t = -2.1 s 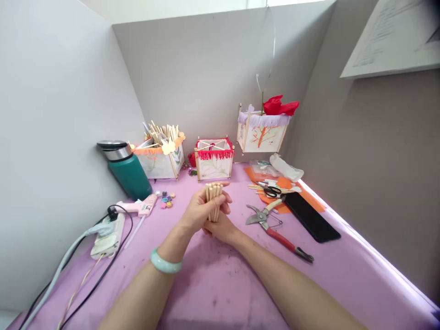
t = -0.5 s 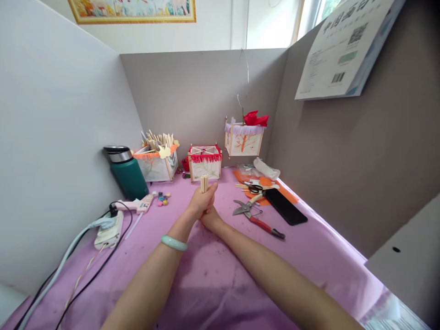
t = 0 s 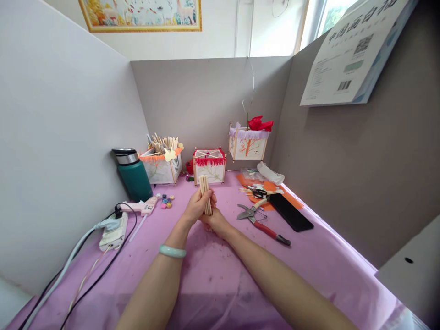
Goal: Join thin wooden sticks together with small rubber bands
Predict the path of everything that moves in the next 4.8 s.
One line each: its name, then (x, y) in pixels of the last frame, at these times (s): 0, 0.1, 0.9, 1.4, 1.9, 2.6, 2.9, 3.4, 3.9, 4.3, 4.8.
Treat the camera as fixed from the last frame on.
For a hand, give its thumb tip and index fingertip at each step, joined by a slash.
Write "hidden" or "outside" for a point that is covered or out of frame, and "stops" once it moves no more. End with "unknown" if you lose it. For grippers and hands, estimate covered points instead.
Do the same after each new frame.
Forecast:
pair of thin wooden sticks: (206, 196) (205, 203) (214, 196) (207, 200) (199, 200) (200, 200) (201, 203) (195, 195) (198, 198) (202, 202) (200, 196)
pair of thin wooden sticks: hidden hidden (194, 192) (189, 189) (191, 191) (193, 193) (193, 193) (190, 199) stops
small bunch of thin wooden sticks: hidden hidden (214, 194) (206, 198) (209, 195) (207, 198) (208, 199) (206, 198) (213, 195) (229, 195) (226, 204)
left hand: (212, 191)/(213, 192) (209, 188)/(209, 192) (195, 185)/(198, 190) (205, 189)/(203, 190) unknown

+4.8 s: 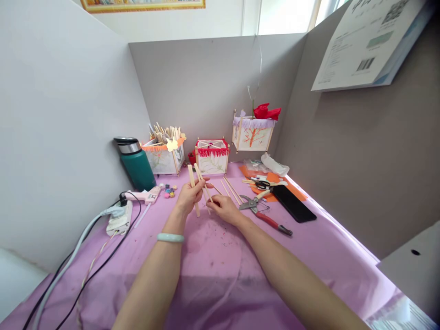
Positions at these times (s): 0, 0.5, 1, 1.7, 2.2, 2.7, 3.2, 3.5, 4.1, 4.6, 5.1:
pair of thin wooden sticks: (203, 185) (208, 189) (198, 183) (212, 191) (212, 192) (218, 187) (214, 189) (212, 189) (212, 189) (213, 189) (209, 191)
pair of thin wooden sticks: (194, 191) (198, 192) (191, 189) (199, 190) (199, 192) (180, 184) (180, 208) stops
left hand: (206, 181)/(210, 179) (209, 182)/(215, 181) (200, 175)/(203, 174) (209, 181)/(216, 182) (211, 182)/(216, 182) (191, 180)/(189, 180) (200, 189)/(199, 188) (212, 183)/(216, 180) (213, 169)/(218, 168) (216, 176)/(220, 178) (207, 172)/(211, 174)
right hand: (207, 204)/(209, 209) (208, 209)/(208, 212) (226, 186)/(222, 179) (214, 198)/(219, 205) (212, 198)/(211, 205) (215, 197)/(219, 203) (212, 200)/(217, 206) (210, 202)/(213, 207) (211, 200)/(211, 207) (211, 203)/(214, 209) (210, 204)/(209, 209)

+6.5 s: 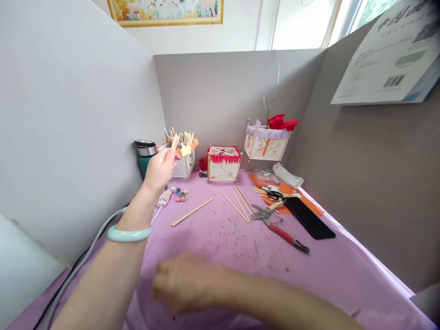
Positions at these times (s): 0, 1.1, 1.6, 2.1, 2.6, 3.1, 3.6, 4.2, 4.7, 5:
pair of thin wooden sticks: (170, 156) (191, 195) (191, 193) (181, 193) (194, 192) (192, 192) (191, 192) (199, 196) (189, 190) (189, 189)
small red plastic cup: (203, 164) (203, 164) (201, 163) (197, 177) (207, 185) (203, 185) (205, 183) (210, 190) (223, 198) (224, 197)
magenta artificial flower: hidden hidden (203, 160) (202, 173) (209, 183) (207, 184) (208, 162) (192, 185) stops
left hand: (175, 147)/(178, 158) (191, 188)/(197, 200) (191, 187)/(198, 199) (193, 183)/(189, 183) (211, 192)/(207, 181) (209, 191)/(203, 180) (208, 192)/(203, 180) (215, 199)/(212, 183) (198, 182)/(199, 185) (197, 182)/(201, 185)
right hand: (162, 296)/(166, 291) (195, 172)/(196, 170) (196, 169)/(196, 166) (200, 178)/(200, 185) (212, 181)/(207, 179) (208, 184)/(206, 183) (210, 157)/(208, 158) (217, 193)/(212, 197) (226, 198)/(228, 200) (225, 189)/(224, 193)

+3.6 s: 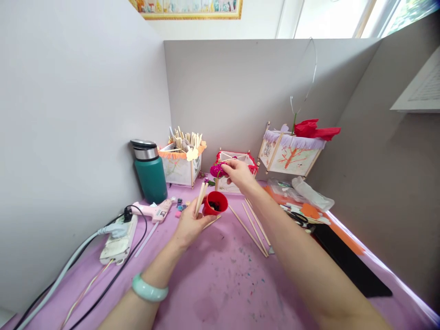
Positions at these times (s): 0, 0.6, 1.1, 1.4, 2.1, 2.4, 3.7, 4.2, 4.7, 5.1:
pair of thin wooden sticks: (196, 213) (206, 220) (192, 210) (193, 210) (214, 214) (227, 221) (229, 236) (216, 222) (221, 239) (221, 237)
small red plastic cup: (215, 204) (222, 215) (236, 223) (240, 223) stops
magenta artificial flower: (217, 171) (196, 197) stops
cluster of small dark rubber bands: hidden hidden hidden (236, 209) (241, 253) stops
small dark rubber band: hidden hidden hidden hidden hidden hidden (237, 245) (242, 233) (246, 227) (247, 233)
left hand: (217, 216)/(211, 197) (226, 227)/(222, 203) (206, 201)/(206, 203) (204, 202)/(208, 205) (222, 206)/(222, 210) (235, 215)/(240, 219) (234, 211)/(239, 212) (230, 207)/(232, 210) (244, 232)/(242, 234) (238, 230)/(238, 236)
right hand: (222, 168)/(219, 168) (228, 217)/(222, 222) (238, 222)/(241, 223) (238, 210)/(236, 215) (234, 237)/(231, 240) (221, 251)/(224, 257) (242, 249)/(238, 248) (244, 234)/(241, 234) (248, 228)/(245, 228) (251, 235)/(249, 241)

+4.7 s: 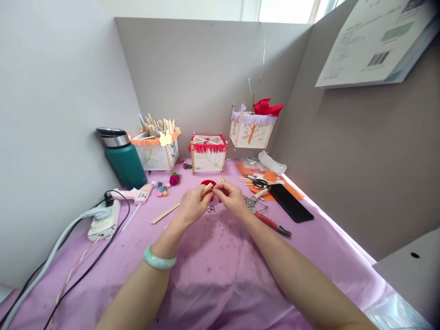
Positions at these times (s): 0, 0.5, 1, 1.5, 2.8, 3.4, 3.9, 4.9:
pair of thin wooden sticks: (194, 202) (193, 199) (192, 204) (191, 207) (192, 210) (185, 202) (187, 207) (178, 217)
small dark rubber band: (213, 190) (212, 191) (217, 191) (214, 193) (212, 199) (206, 189) (207, 193) (207, 197)
left hand: (211, 193)/(211, 196) (206, 192)/(206, 196) (210, 192)/(211, 198) (210, 197)/(209, 201) (213, 200)/(209, 208) (204, 190)/(206, 192) (209, 195)/(208, 195) (207, 203)/(210, 206)
right hand: (214, 190)/(212, 191) (214, 192)/(214, 197) (215, 191)/(214, 195) (214, 205)/(212, 188) (212, 196)/(216, 199) (210, 196)/(211, 198) stops

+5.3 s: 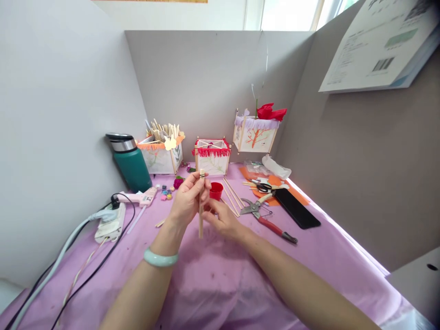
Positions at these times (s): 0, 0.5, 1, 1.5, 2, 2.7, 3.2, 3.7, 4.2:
pair of thin wooden sticks: (201, 204) (202, 207) (204, 208) (204, 208) (202, 210) stops
small dark rubber band: (202, 176) (198, 183) (201, 183) (201, 181) (196, 182) (195, 182) (193, 183) (195, 182) (198, 182)
left hand: (205, 181)/(206, 176) (200, 181)/(204, 187) (203, 187)/(209, 187) (207, 185)/(209, 178) (200, 185)/(207, 179) (199, 183)/(204, 186) (193, 183)/(199, 183) (202, 185)/(204, 178) (201, 184)/(209, 177)
right hand: (203, 211)/(202, 213) (198, 216)/(201, 229) (201, 215)/(202, 231) (201, 214)/(203, 225) (201, 215)/(203, 225) (201, 217)/(204, 225) (200, 217)/(204, 227) (201, 218)/(206, 225) (198, 224)/(205, 225)

